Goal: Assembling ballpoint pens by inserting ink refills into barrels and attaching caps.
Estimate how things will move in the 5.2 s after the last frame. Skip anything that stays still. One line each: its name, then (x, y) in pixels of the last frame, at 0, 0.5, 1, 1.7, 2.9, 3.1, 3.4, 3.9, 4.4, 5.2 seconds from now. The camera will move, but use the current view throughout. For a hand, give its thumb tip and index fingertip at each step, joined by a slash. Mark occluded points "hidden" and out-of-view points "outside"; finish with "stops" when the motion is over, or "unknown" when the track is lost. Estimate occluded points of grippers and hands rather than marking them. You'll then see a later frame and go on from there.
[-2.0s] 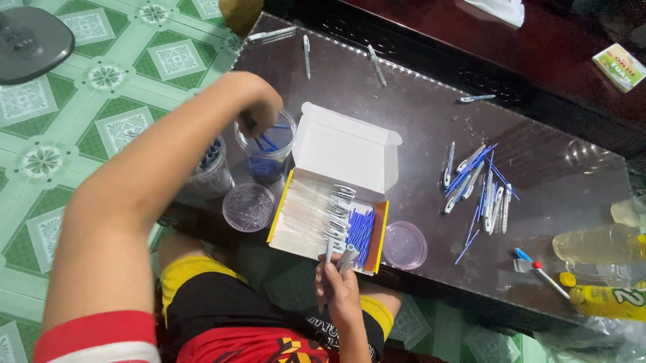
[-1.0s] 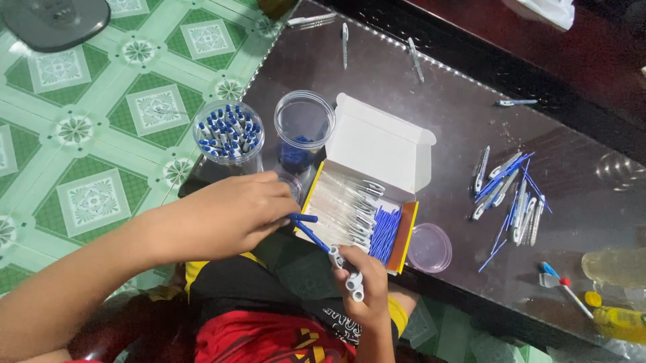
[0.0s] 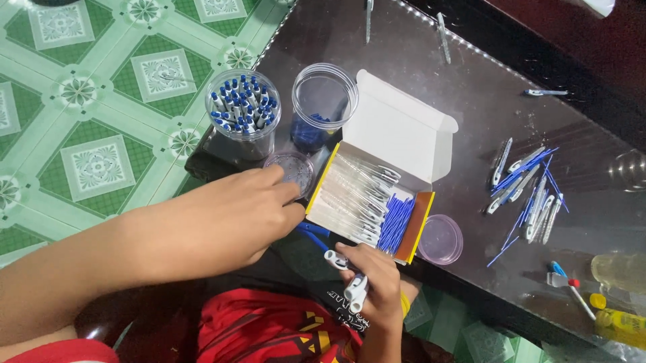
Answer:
white and clear pen barrel: (337, 260) (333, 260) (325, 265) (342, 286) (345, 281) (346, 290) (346, 289) (343, 274) (339, 275) (348, 283)
white and clear pen barrel: (353, 289) (345, 287) (333, 297) (346, 326) (350, 325) (363, 337) (354, 335) (332, 325) (340, 325) (348, 339)
white and clear pen barrel: (358, 299) (349, 297) (336, 307) (347, 339) (348, 339) (361, 353) (351, 352) (332, 341) (342, 339) (346, 355)
bunch of blue pen inserts: (313, 232) (306, 234) (311, 248) (327, 264) (338, 255) (343, 266) (352, 272) (334, 237) (337, 248) (337, 247)
left hand: (265, 228)/(269, 231) (253, 231)/(257, 234) (268, 247)/(266, 250) (295, 264)/(282, 273) (315, 261)/(302, 262) (313, 270)/(301, 268) (306, 272)/(304, 270) (323, 255)/(298, 253) (327, 265)/(303, 261) (336, 266)/(319, 263)
right hand: (340, 274)/(336, 251) (336, 271)/(334, 250) (330, 277)/(331, 253) (349, 298)/(352, 273) (353, 294)/(354, 271) (355, 305)/(351, 280) (350, 305)/(348, 283) (345, 289)/(360, 268) (341, 291)/(348, 267) (352, 299)/(360, 275)

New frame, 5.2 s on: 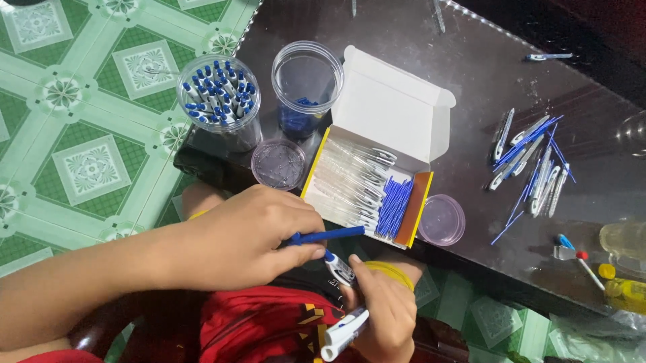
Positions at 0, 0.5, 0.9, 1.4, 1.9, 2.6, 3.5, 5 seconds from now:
white and clear pen barrel: (341, 270) (343, 274) (343, 273) (381, 256) (315, 258) hidden (343, 242) hidden
white and clear pen barrel: (343, 327) (347, 332) (349, 329) (415, 262) (346, 260) (335, 270) (343, 274) (356, 231)
white and clear pen barrel: (341, 343) (346, 347) (347, 346) (417, 283) (354, 280) (353, 278) (344, 295) (372, 244)
bunch of blue pen inserts: (325, 235) (332, 246) (325, 229) (322, 216) (324, 213) (321, 261) (332, 262) (325, 206)
left hand: (324, 254)/(307, 252) (324, 260)/(303, 260) (320, 249)/(299, 245) (324, 241)/(305, 235) (323, 236)/(336, 221) (299, 259)/(320, 258) (327, 278)/(320, 269) (338, 213)/(342, 213)
right hand: (345, 286)/(353, 261) (346, 293)/(355, 264) (346, 291)/(355, 265) (358, 275)/(356, 245) (326, 279)/(318, 240) (329, 268)/(329, 233) (365, 257)/(362, 240) (357, 241)/(366, 233)

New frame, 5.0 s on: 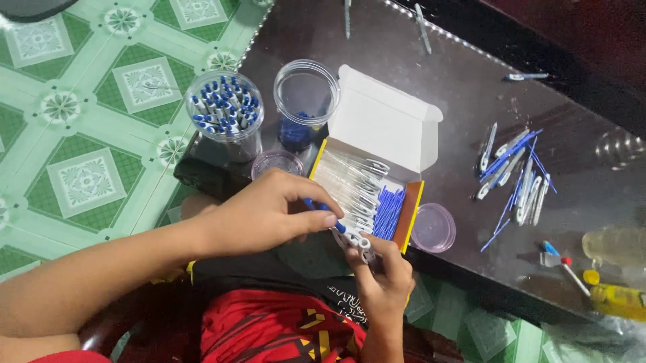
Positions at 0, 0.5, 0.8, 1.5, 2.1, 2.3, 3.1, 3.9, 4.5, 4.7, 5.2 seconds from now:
white and clear pen barrel: hidden hidden hidden hidden hidden (496, 321) (481, 326) (442, 272) (405, 234) (389, 222) hidden
white and clear pen barrel: (352, 240) (341, 238) (343, 237) (335, 240) (430, 266) (512, 328) (493, 331) (454, 271) (416, 229) (402, 219) (393, 235)
white and clear pen barrel: (367, 252) (360, 248) (367, 248) (355, 248) (452, 280) (530, 348) (509, 347) (473, 280) (434, 236) (421, 226) (412, 256)
bunch of blue pen inserts: (323, 214) (317, 219) (312, 209) (307, 209) (482, 200) hidden hidden (297, 162) (322, 141) (332, 132) (363, 218)
left hand: (335, 220)/(340, 221) (337, 226)/(304, 234) (329, 225)/(316, 215) (330, 227)/(309, 228) (523, 225)/(484, 222) (520, 192)/(515, 195) (466, 183)/(467, 187) (298, 172)/(291, 171) (306, 95)/(302, 102) (333, 132)/(329, 135) (398, 234)/(375, 231)
right hand: (353, 250)/(361, 241) (347, 247)/(346, 238) (352, 248)/(351, 240) (344, 251)/(344, 254) (434, 278)/(434, 278) (503, 329)/(510, 334) (493, 338)/(484, 332) (453, 280)/(450, 273) (413, 240)/(412, 232) (402, 229)/(397, 225) (394, 247)/(400, 234)

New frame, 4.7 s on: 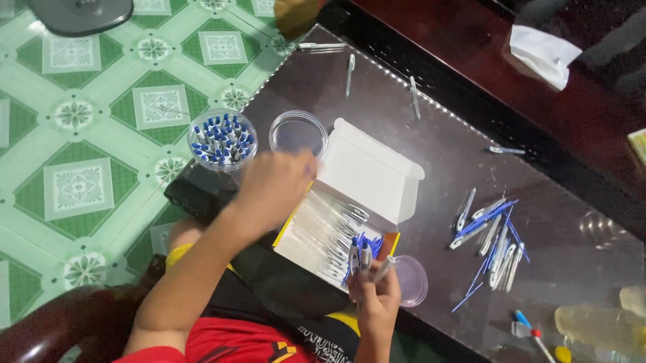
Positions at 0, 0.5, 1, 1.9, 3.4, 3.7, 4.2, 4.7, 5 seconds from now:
white and clear pen barrel: (353, 261) hidden hidden hidden (284, 324) (281, 323) (277, 318) (280, 297) (298, 265)
white and clear pen barrel: (365, 260) (349, 272) (324, 284) (312, 294) (302, 309) (296, 303) (293, 299) (297, 282) (295, 176)
white and clear pen barrel: (383, 269) (365, 294) (344, 298) (329, 299) (317, 308) (312, 310) (307, 307) (311, 289) (328, 265)
bunch of blue pen inserts: (309, 169) (316, 248) (271, 283) (262, 277) (258, 293) (256, 293) (256, 290) (261, 266) (207, 136)
left hand: (310, 169)/(306, 172) (345, 266)/(328, 262) (309, 276)/(277, 271) (300, 284)/(264, 275) (299, 306)/(263, 293) (297, 307)/(264, 291) (294, 303)/(260, 288) (297, 280)/(274, 269) (268, 154)/(259, 153)
right hand: (364, 270)/(361, 265) (348, 283)/(356, 272) (328, 300)/(330, 292) (317, 310)/(323, 283) (303, 323)/(319, 313) (299, 322)/(316, 312) (298, 319)/(313, 311) (298, 303)/(310, 294) (318, 280)/(314, 270)

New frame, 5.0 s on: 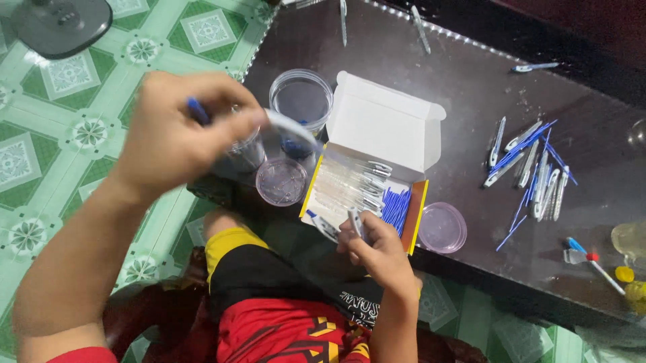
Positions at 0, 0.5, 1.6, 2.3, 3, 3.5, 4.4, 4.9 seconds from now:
white and clear pen barrel: (327, 230) (352, 213) (351, 210) (321, 228) (313, 244) (312, 250) (313, 255) (317, 251)
white and clear pen barrel: (301, 135) (190, 81) hidden hidden hidden hidden hidden hidden
white and clear pen barrel: (357, 225) (381, 208) (381, 206) (350, 227) (341, 239) (341, 244) (342, 247) (348, 245)
bunch of blue pen inserts: (198, 111) (119, 38) (313, 160) (337, 188) (335, 194) (334, 199) (341, 223) (347, 221)
left hand: (267, 118)/(257, 118) (157, 48)/(154, 57) (324, 176)/(324, 164) (339, 193)/(348, 165) (337, 196)/(347, 171) (332, 199)/(343, 175) (342, 228)/(344, 220) (346, 218)/(346, 215)
right hand: (350, 241)/(344, 232) (367, 219)/(361, 221) (362, 220)/(356, 216) (337, 235)/(330, 234) (333, 251)/(324, 249) (330, 256)/(320, 255) (331, 259)/(321, 261) (338, 259)/(327, 259)

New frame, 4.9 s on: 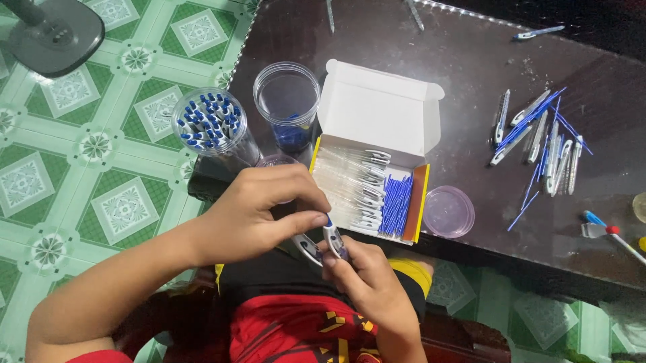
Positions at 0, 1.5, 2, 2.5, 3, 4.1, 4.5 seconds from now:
white and clear pen barrel: (309, 250) (304, 224) (313, 95) (239, 43) (237, 69) (242, 95) hidden
white and clear pen barrel: (335, 243) (252, 124) (160, 96) (176, 109) hidden hidden hidden
left hand: (326, 218)/(325, 214) (212, 101)/(200, 77) (124, 67)/(135, 57) (159, 83)/(169, 54) (152, 82)/(158, 47) (193, 110)/(200, 94) (194, 124)/(211, 115)
right hand: (330, 257)/(320, 257) (320, 231)/(312, 227) (304, 133)/(340, 36) (229, 40)/outside (249, 12)/outside (231, 113)/(231, 74) (229, 103)/(220, 95)

